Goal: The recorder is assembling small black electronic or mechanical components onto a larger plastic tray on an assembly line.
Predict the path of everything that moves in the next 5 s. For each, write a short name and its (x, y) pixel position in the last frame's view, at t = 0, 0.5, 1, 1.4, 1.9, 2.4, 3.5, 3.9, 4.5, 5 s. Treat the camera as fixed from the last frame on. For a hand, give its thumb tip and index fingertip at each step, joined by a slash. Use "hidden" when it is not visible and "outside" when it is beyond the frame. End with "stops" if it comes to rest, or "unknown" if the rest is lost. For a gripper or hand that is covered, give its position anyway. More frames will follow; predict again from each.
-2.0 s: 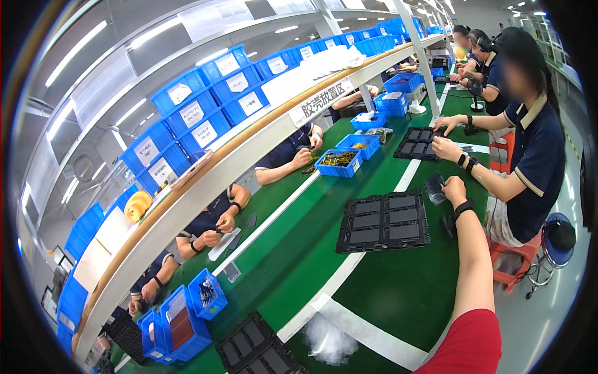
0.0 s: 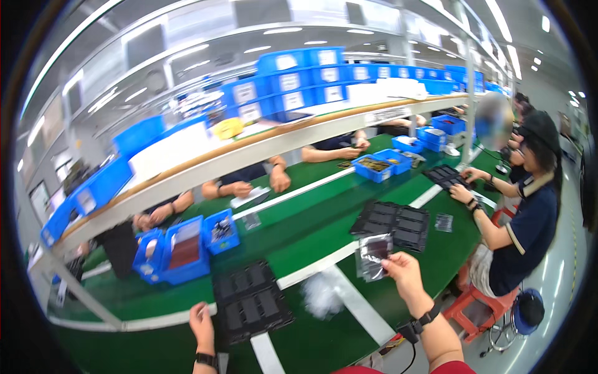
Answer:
clear plastic film sheets: (373, 256) (243, 321) (222, 334) (204, 336) stops
dark tinted wrap film: (376, 252) (243, 323) (243, 334) (257, 324) (245, 327) (248, 334) (253, 345) (260, 363) stops
left hand: (206, 309)/(204, 305) (241, 326)/(236, 322) (219, 338)/(216, 335) (195, 332)/(179, 324) (250, 330)/(238, 313) (257, 335)/(241, 312) (257, 341)/(253, 325) (264, 359)/(268, 349) (256, 343)/(236, 325) (249, 321)/(236, 310)
right hand: (383, 263)/(386, 261) (258, 321)/(262, 320) (262, 327)/(262, 329) (276, 320)/(275, 320) (261, 322)/(258, 311) (255, 332)/(258, 323) (321, 291)/(321, 287) (332, 289)/(328, 277) (287, 324)/(287, 305) (292, 319)/(294, 299)

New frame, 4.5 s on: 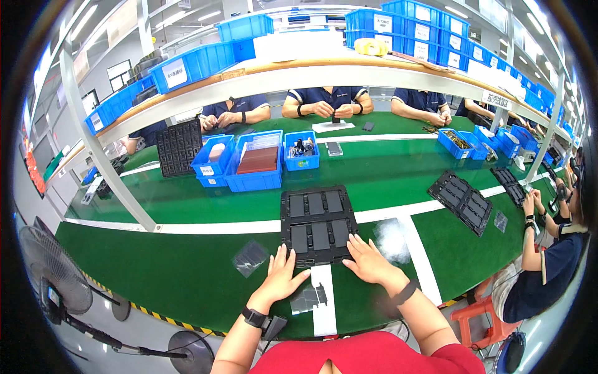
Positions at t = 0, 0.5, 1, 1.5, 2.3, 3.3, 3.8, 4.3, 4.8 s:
flat black battery: (299, 238) (299, 238) (308, 232) (330, 231) (307, 251) (305, 255) (308, 258) (305, 260) (306, 254)
left hand: (308, 274)/(290, 250) (308, 249)/(298, 233) (310, 237)/(299, 228) (327, 256)/(329, 248) (308, 249)/(321, 251) (319, 258)/(324, 255) (304, 244)/(330, 244) (306, 247)/(325, 240) (319, 264)/(309, 230)
right hand: (346, 262)/(350, 242) (351, 258)/(358, 238) (358, 249)/(360, 236) (332, 233)/(326, 232) (328, 264)/(334, 241) (329, 266)/(330, 244) (330, 269)/(332, 245) (328, 264)/(338, 233) (330, 264)/(338, 236)

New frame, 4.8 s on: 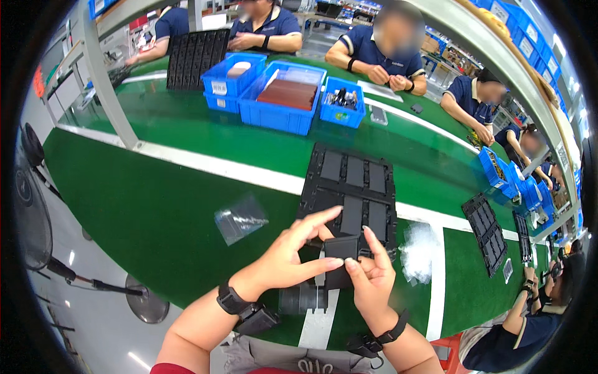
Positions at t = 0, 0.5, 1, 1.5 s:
flat black battery: (340, 262) (343, 275) (348, 300) (349, 301)
left hand: (336, 264)/(338, 212) (335, 270)/(330, 217) (304, 311)/(314, 281) (304, 311)/(315, 280)
right hand: (348, 264)/(367, 229) (364, 289)/(334, 276) (363, 312)/(350, 300) (363, 312)/(350, 300)

